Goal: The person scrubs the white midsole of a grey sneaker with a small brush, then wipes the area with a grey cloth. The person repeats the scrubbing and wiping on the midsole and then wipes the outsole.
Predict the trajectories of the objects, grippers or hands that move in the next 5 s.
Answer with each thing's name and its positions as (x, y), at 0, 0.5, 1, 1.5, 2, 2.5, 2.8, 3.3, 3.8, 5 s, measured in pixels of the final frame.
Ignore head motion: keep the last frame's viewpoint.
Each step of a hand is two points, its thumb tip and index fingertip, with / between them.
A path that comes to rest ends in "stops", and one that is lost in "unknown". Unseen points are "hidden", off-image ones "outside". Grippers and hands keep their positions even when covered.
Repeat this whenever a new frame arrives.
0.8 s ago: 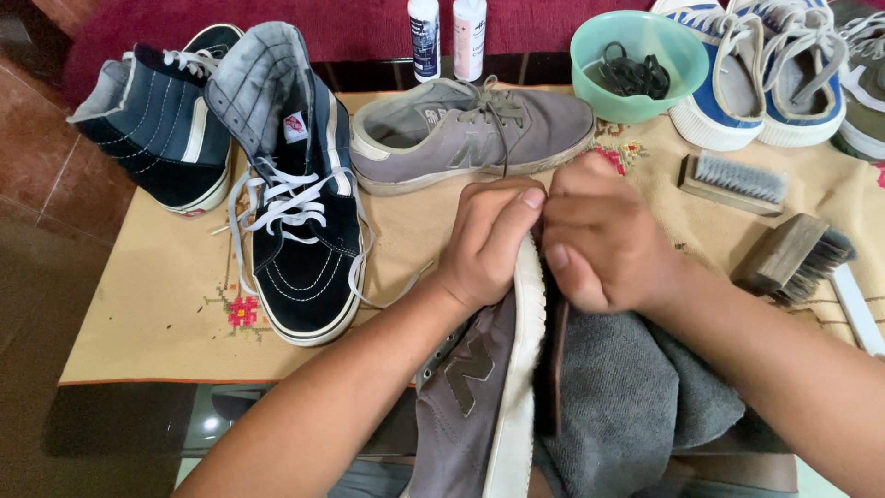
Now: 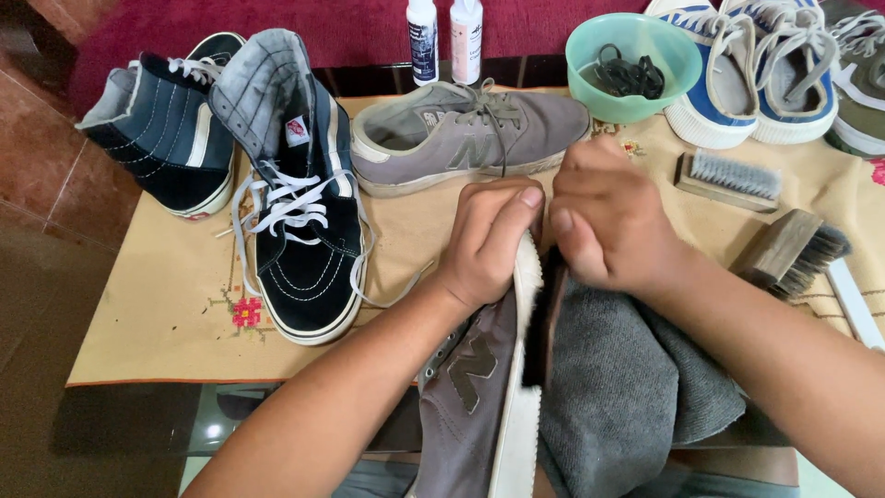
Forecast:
grey sneaker with white sole: (480, 376) (486, 376) (479, 374) (481, 376) (483, 378) (481, 374) (473, 378) (473, 375) (499, 387) (466, 342)
slim black-handled brush: (556, 284) (555, 244) (553, 291) (558, 332) (556, 254) (564, 224) (626, 163) (600, 211) (628, 210) (628, 210)
left hand: (530, 183)/(518, 240) (534, 184)/(533, 244) (531, 179)/(519, 235) (527, 180)/(518, 235) (533, 180)/(533, 243) (526, 179)/(530, 244) (498, 174)/(518, 238) (469, 160)/(483, 231) (506, 174)/(487, 230) (452, 141)/(465, 203)
right hand: (555, 212)/(577, 240) (562, 184)/(575, 217) (546, 218)/(570, 243) (535, 255)/(555, 271) (559, 199)/(575, 229) (566, 170)/(586, 207) (630, 106)/(657, 174) (560, 281)/(590, 236) (532, 269)/(531, 247) unknown

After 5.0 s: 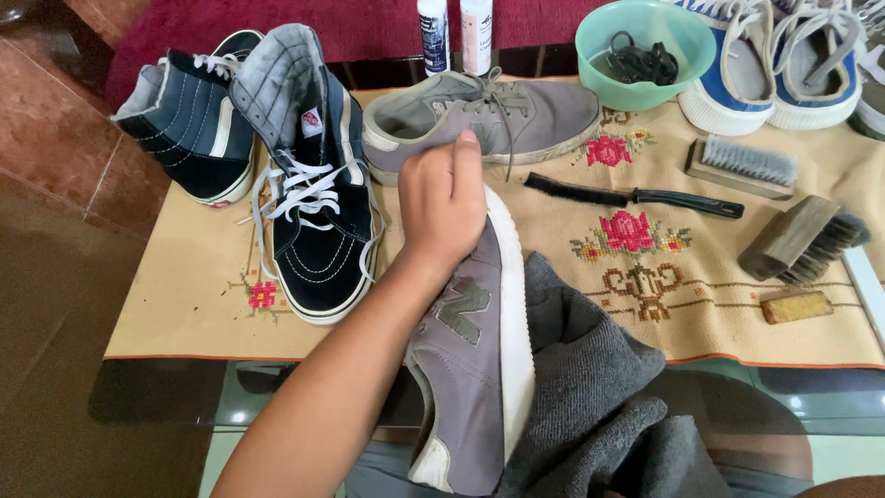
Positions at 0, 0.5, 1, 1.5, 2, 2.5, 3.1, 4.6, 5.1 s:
grey sneaker with white sole: (473, 325) (465, 332) (459, 345) (424, 357) (355, 358) (327, 348) (333, 347) (544, 389) (542, 398)
grey cloth: hidden (574, 401) (633, 372) (628, 377) (527, 329) (544, 314) (587, 310) (647, 326) (647, 326)
left hand: (461, 128)/(474, 190) (457, 132)/(485, 197) (462, 134)/(493, 204) (414, 125)/(458, 212) (288, 98)/(360, 201) (245, 85)/(323, 187) (264, 85)/(333, 184) (635, 341)/(610, 198) (639, 430)/(617, 193)

